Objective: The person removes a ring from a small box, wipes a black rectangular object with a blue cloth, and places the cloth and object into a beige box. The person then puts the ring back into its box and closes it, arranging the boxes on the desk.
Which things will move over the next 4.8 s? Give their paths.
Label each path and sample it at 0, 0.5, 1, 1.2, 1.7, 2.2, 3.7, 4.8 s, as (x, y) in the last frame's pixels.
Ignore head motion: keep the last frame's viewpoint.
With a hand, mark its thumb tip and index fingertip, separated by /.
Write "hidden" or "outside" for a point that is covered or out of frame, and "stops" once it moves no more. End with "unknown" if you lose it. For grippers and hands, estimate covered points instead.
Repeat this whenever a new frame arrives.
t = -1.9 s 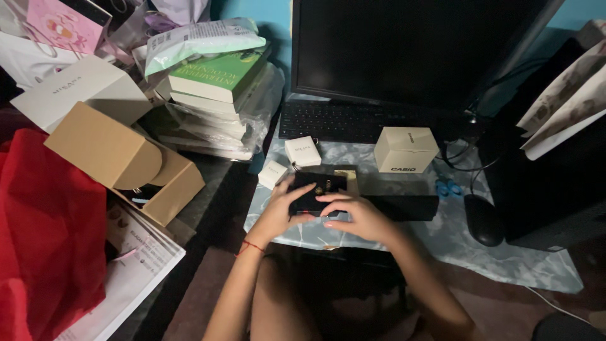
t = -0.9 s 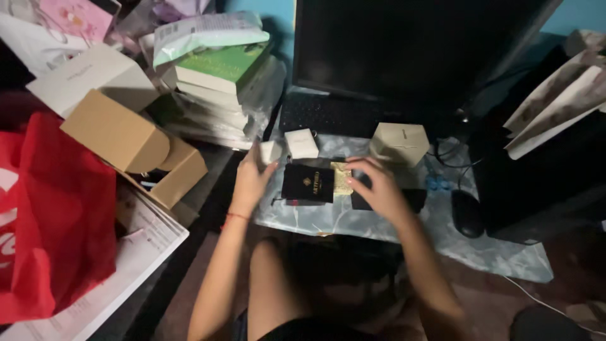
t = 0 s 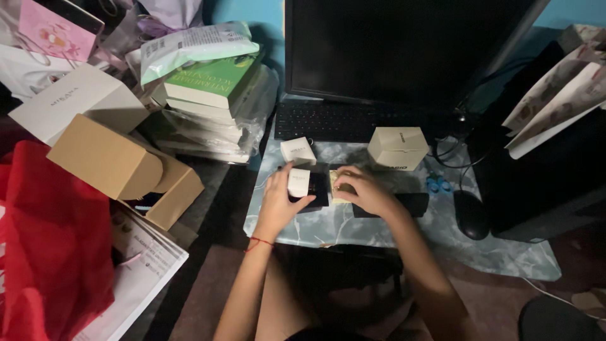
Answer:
small white box: (298, 183) (304, 181) (304, 181) (304, 181) (304, 181) (304, 181) hidden (279, 168)
square white jewelry box: (297, 152) (297, 152) (297, 152) (297, 152) (297, 152) (297, 152) (297, 152) (299, 183)
small gold ring box: (340, 187) (351, 190) (358, 162) (357, 161) (353, 166) (341, 167) (341, 173) hidden
left hand: (315, 198)/(293, 161) (348, 209)/(348, 162) (363, 185)/(358, 146) (363, 183)/(364, 143) (352, 186)/(354, 153) (340, 166)/(336, 134) (337, 191)/(329, 151) (284, 182)/(263, 146)
right hand: (337, 194)/(338, 187) (355, 183)/(353, 178) (358, 144)/(348, 143) (353, 145)/(344, 143) (353, 150)/(352, 151) (345, 170)/(347, 162) (337, 165)/(336, 146) (310, 202)/(302, 161)

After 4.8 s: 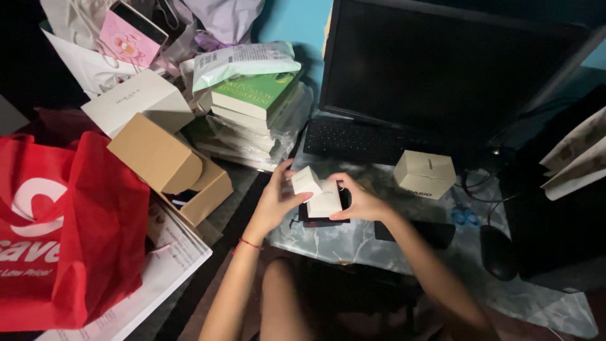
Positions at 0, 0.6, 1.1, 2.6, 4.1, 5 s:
black drawstring pouch: (320, 210) (320, 210) (326, 207) (351, 192) stops
small white box: (306, 183) (321, 193) (327, 189) (346, 169) stops
square white jewelry box: (324, 200) (321, 208) (326, 204) (350, 182) stops
small gold ring box: hidden (364, 193) (364, 193) (416, 169) (406, 182) (404, 182)
beige Casio box: (424, 174) (424, 174) (424, 174) (424, 174) (387, 194) (389, 191)
long black box: (415, 233) (415, 233) (415, 233) (415, 233) (415, 233) (363, 230)
left hand: (309, 197)/(293, 161) (321, 212)/(300, 169) (325, 225)/(309, 177) (327, 192)/(309, 157) (375, 206)/(385, 149) (332, 235)/(328, 219)
right hand: (332, 219)/(328, 178) (345, 200)/(345, 162) (343, 206)/(350, 187) (410, 193)/(416, 153) (398, 205)/(402, 158) (385, 248)/(406, 227)

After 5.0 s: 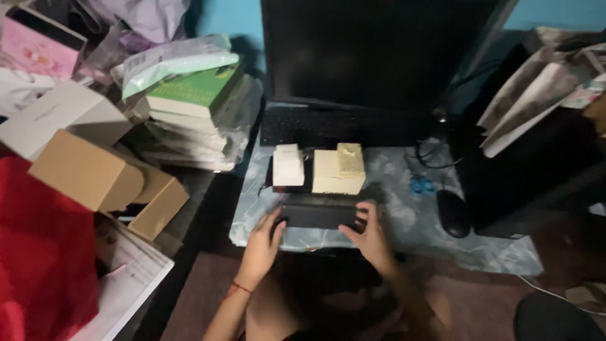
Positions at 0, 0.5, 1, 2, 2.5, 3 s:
left hand: (286, 224)/(281, 209) (271, 215)/(275, 201) (236, 206)/(266, 170) (226, 202)/(261, 153) (229, 191)/(264, 144) (232, 192)/(268, 146)
right hand: (342, 227)/(359, 205) (344, 217)/(358, 204) (421, 200)/(385, 164) (450, 203)/(405, 144) (449, 196)/(404, 141) (450, 198)/(404, 142)

